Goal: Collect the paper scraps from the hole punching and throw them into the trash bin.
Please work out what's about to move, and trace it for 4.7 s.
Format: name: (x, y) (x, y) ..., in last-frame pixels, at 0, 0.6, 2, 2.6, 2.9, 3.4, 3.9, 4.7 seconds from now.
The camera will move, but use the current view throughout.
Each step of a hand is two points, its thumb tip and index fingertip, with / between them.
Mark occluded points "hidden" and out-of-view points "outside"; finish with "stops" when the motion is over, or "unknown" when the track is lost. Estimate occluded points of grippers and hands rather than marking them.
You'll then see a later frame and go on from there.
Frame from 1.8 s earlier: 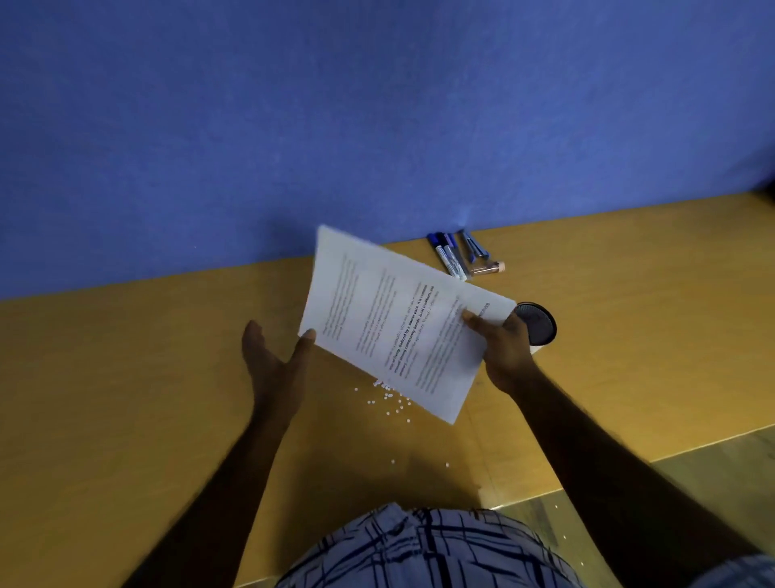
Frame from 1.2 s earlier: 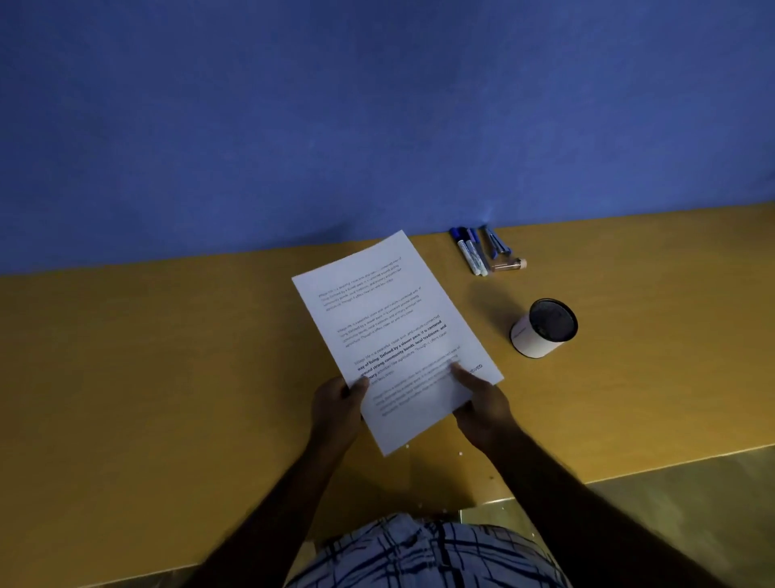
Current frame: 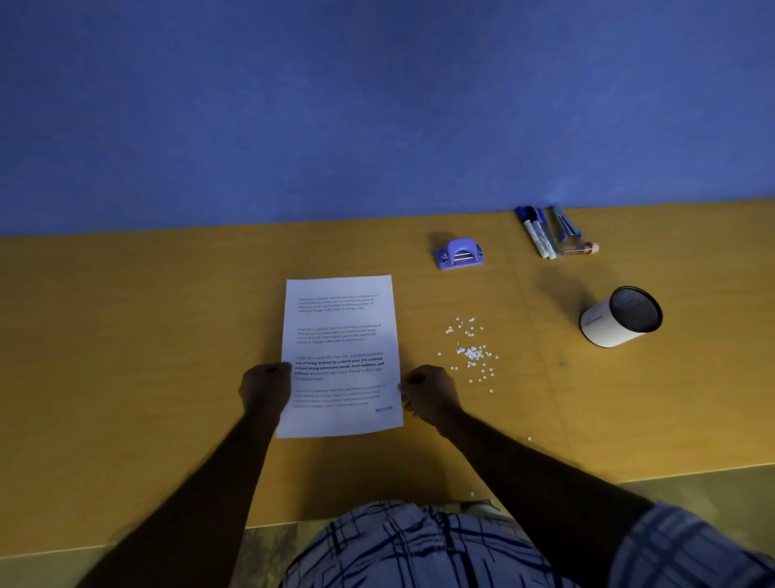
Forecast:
white hole-punch paper scraps: (471, 353) (471, 353) (471, 353) (471, 353) (471, 353) (471, 353) (471, 353) (471, 328)
left hand: (287, 367)/(290, 382) (306, 371)/(280, 359) (491, 435)/(465, 371) (504, 498)/(479, 417) (503, 460)/(471, 392) (478, 387)/(455, 349) (447, 383)/(431, 366) (451, 372)/(428, 343)
right hand: (402, 385)/(402, 387) (441, 386)/(434, 377) (538, 508)/(521, 500) (520, 454)/(511, 435) (564, 450)/(559, 443) (524, 413)/(514, 399) (478, 499)/(467, 441) (479, 360)/(480, 318)

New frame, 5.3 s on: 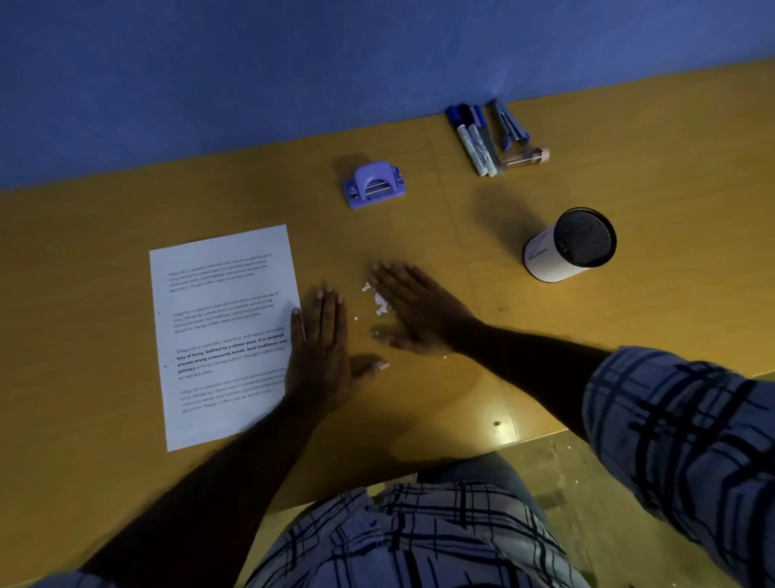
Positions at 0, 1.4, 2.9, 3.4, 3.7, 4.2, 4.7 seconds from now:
white hole-punch paper scraps: (379, 299) (406, 337) (401, 346) (403, 343) (403, 343) (400, 341) (400, 348)
left hand: (385, 362)/(338, 303) (376, 385)/(340, 307) (391, 403)/(362, 321) stops
right hand: (383, 336)/(378, 279) (399, 372)/(446, 325) (397, 383)/(395, 314) (461, 340)/(464, 326) (443, 365)/(447, 346) (425, 324)/(413, 309) (413, 361)/(415, 349)

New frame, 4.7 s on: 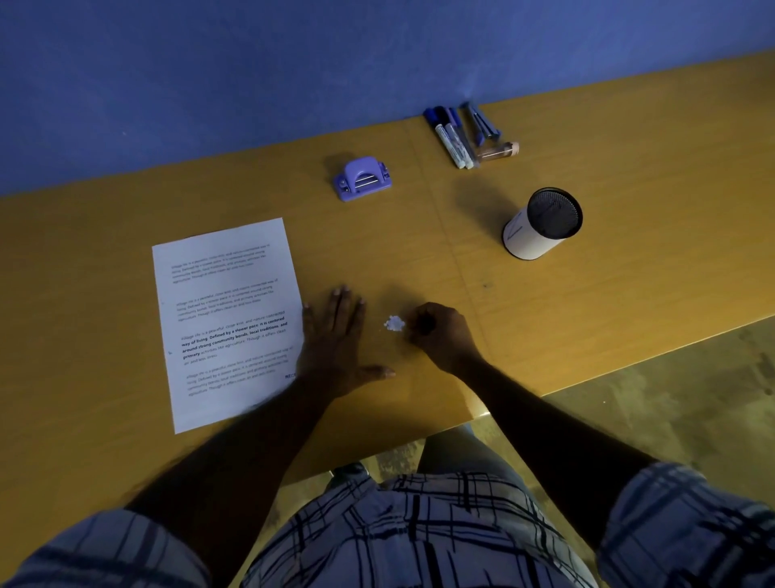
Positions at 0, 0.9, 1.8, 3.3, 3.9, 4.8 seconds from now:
left hand: (392, 372)/(359, 298) (373, 383)/(364, 345) (370, 356)/(364, 338) (420, 287)/(417, 277) (378, 318)/(369, 307) (372, 317)/(370, 315)
right hand: (408, 335)/(409, 323) (398, 347)/(387, 330) (400, 320)/(397, 314) (601, 189)/(579, 169) (578, 211)/(540, 209) (413, 321)/(406, 317)

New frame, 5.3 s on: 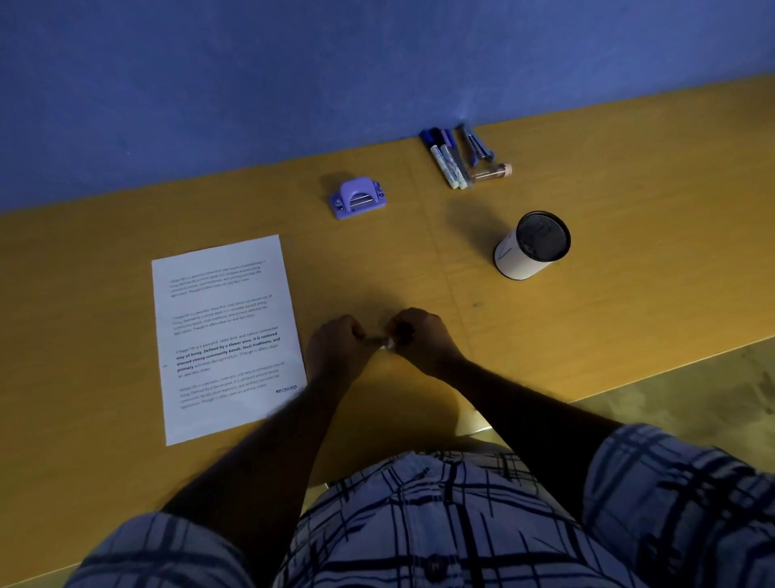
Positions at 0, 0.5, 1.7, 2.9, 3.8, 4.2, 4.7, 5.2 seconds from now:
white hole-punch paper scraps: (387, 344) hidden (399, 335) (430, 332) (525, 251) (543, 231) (468, 285) (392, 340)
left hand: (385, 336)/(365, 335) (362, 335)/(360, 333) (381, 353)/(368, 341) (391, 339)/(379, 342) (535, 238)/(522, 252) (549, 222)/(548, 218) (540, 223)/(546, 218) (556, 167)/(563, 201)
right hand: (389, 346)/(390, 335) (390, 355)/(378, 327) (407, 334)/(406, 324) (437, 334)/(432, 323) (539, 260)/(525, 248) (561, 228)/(555, 222) (565, 221)/(556, 218) (636, 178)/(576, 205)

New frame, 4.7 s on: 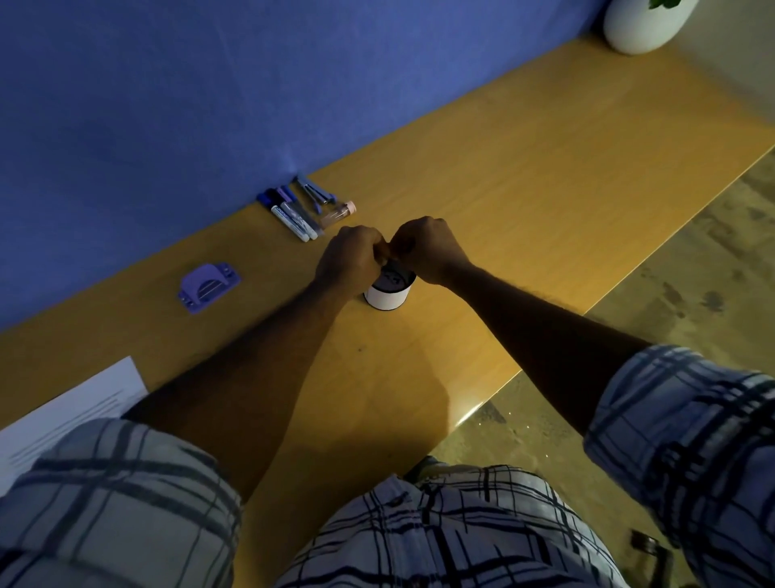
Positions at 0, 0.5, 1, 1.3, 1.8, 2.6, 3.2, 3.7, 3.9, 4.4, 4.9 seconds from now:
white hole-punch paper scraps: (339, 338) (281, 424) (281, 424) (281, 424) (281, 424) (279, 424) (281, 423) (285, 420) (287, 419) (291, 416) hidden
left hand: (379, 260)/(384, 251) (356, 214)/(386, 235) (266, 305)/(302, 321) (254, 411)/(256, 407) (269, 428)/(271, 423) (265, 434)/(260, 429) (248, 423)/(246, 420) (244, 424)/(240, 425) (251, 425)/(248, 423) (282, 425)/(276, 417) (292, 409)/(291, 407)
right hand: (400, 250)/(393, 248) (431, 201)/(401, 234) (393, 263)/(358, 294) (332, 333)/(321, 353) (305, 418)/(304, 410) (282, 411)/(310, 385) (285, 425)/(285, 403) (288, 423)/(280, 425) (287, 418)/(282, 420) (326, 383)/(326, 384) (354, 363)/(354, 367)

